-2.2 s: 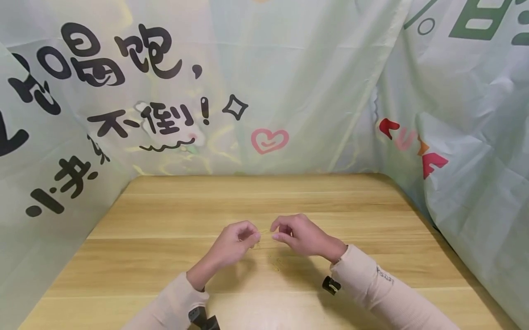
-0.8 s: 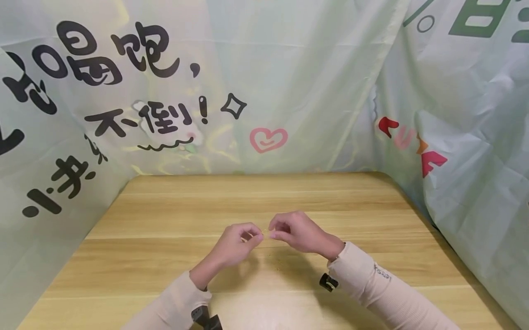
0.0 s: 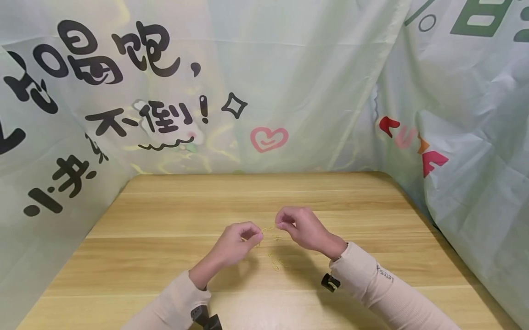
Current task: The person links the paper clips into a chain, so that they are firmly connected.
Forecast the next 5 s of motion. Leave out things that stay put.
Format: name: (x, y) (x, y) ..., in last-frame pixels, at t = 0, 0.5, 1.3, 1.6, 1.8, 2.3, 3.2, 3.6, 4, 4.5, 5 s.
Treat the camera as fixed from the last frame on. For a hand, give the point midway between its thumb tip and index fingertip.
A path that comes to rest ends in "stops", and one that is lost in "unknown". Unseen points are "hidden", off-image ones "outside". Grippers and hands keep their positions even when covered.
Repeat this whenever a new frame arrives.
yellow paper clip chain: (260, 242) (260, 242) (260, 241) (261, 241) (262, 241) (261, 239) (266, 234) stops

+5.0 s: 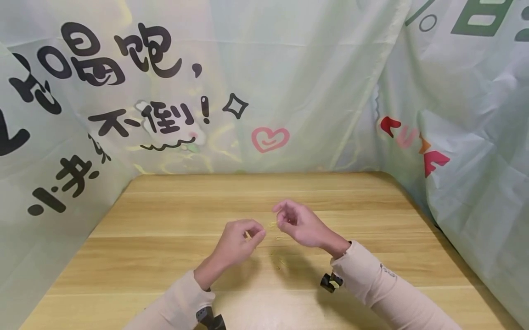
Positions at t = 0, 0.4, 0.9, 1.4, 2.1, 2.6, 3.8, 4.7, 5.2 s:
yellow paper clip chain: (267, 230) (269, 234) (270, 233) (270, 233) (265, 234) (252, 241) (242, 265) stops
left hand: (270, 236) (273, 240) (274, 238) (274, 236) (269, 235) (257, 238) (246, 261) stops
right hand: (279, 219) (278, 220) (275, 221) (273, 225) (273, 222) (276, 220) (276, 233) (285, 234) (283, 235)

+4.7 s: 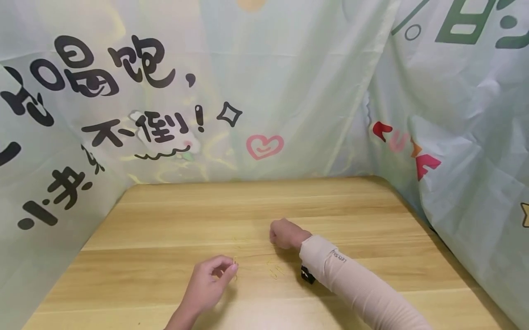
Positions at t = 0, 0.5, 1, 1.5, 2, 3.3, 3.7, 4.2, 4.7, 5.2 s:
yellow paper clip chain: (236, 272) (236, 272) (237, 271) (237, 272) (237, 271) (238, 272) (238, 270) (238, 268) (237, 258) (244, 247)
yellow paper clip: (272, 243) (273, 241) (275, 237) (276, 233) (280, 227) (272, 227) (273, 222) (270, 223) (267, 224) (264, 226)
left hand: (242, 269) (242, 269) (242, 269) (242, 269) (243, 269) (242, 269) (243, 268) (243, 265) (243, 255) (248, 251)
right hand: (281, 240) (279, 241) (280, 237) (281, 233) (282, 231) (276, 229) (274, 225) (271, 226) (269, 228) (265, 230)

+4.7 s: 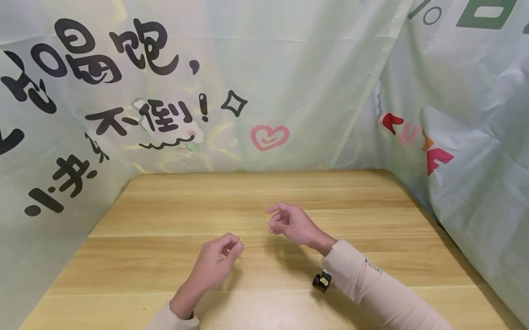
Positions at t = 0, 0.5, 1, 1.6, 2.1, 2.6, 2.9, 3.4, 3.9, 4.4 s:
yellow paper clip chain: (241, 250) (248, 240) (253, 236) (254, 235) (254, 232) (256, 233) (257, 235) (260, 232) (255, 237) (251, 240)
yellow paper clip: (271, 217) (268, 219) (265, 222) (258, 228) (259, 231) (263, 229) (262, 226) (261, 225) hidden hidden
left hand: (247, 248) (252, 244) (255, 241) (256, 241) (254, 239) (257, 242) (260, 241) (264, 234) (261, 235) (257, 236)
right hand: (273, 221) (269, 223) (267, 224) (264, 228) (266, 233) (269, 221) (266, 218) (262, 220) (267, 218) (273, 224)

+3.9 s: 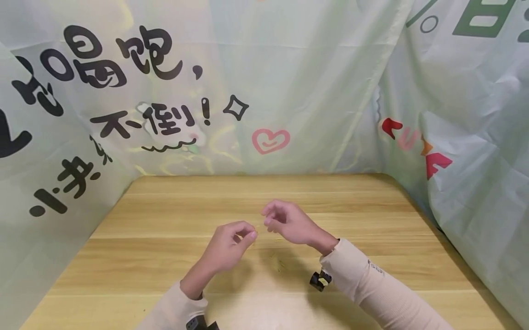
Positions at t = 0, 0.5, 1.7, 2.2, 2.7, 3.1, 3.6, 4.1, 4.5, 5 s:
yellow paper clip: hidden (279, 249) (279, 249) (279, 249) (278, 246) (277, 242) (277, 236) (275, 231) (279, 227) (274, 226)
right hand: (267, 220) (274, 226) (283, 246) (285, 248) (283, 246) (281, 245) (280, 239) (277, 233) stops

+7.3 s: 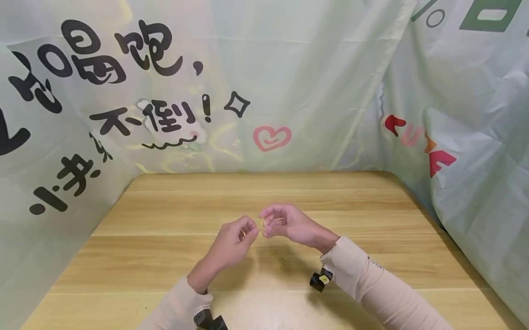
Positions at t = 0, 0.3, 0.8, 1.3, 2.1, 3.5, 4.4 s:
yellow paper clip chain: (260, 229) (259, 229) (258, 228) (262, 232) (265, 230) (252, 238) (253, 239)
right hand: (265, 227) (267, 227) (274, 222) (271, 216) (268, 219) (276, 246) (278, 259)

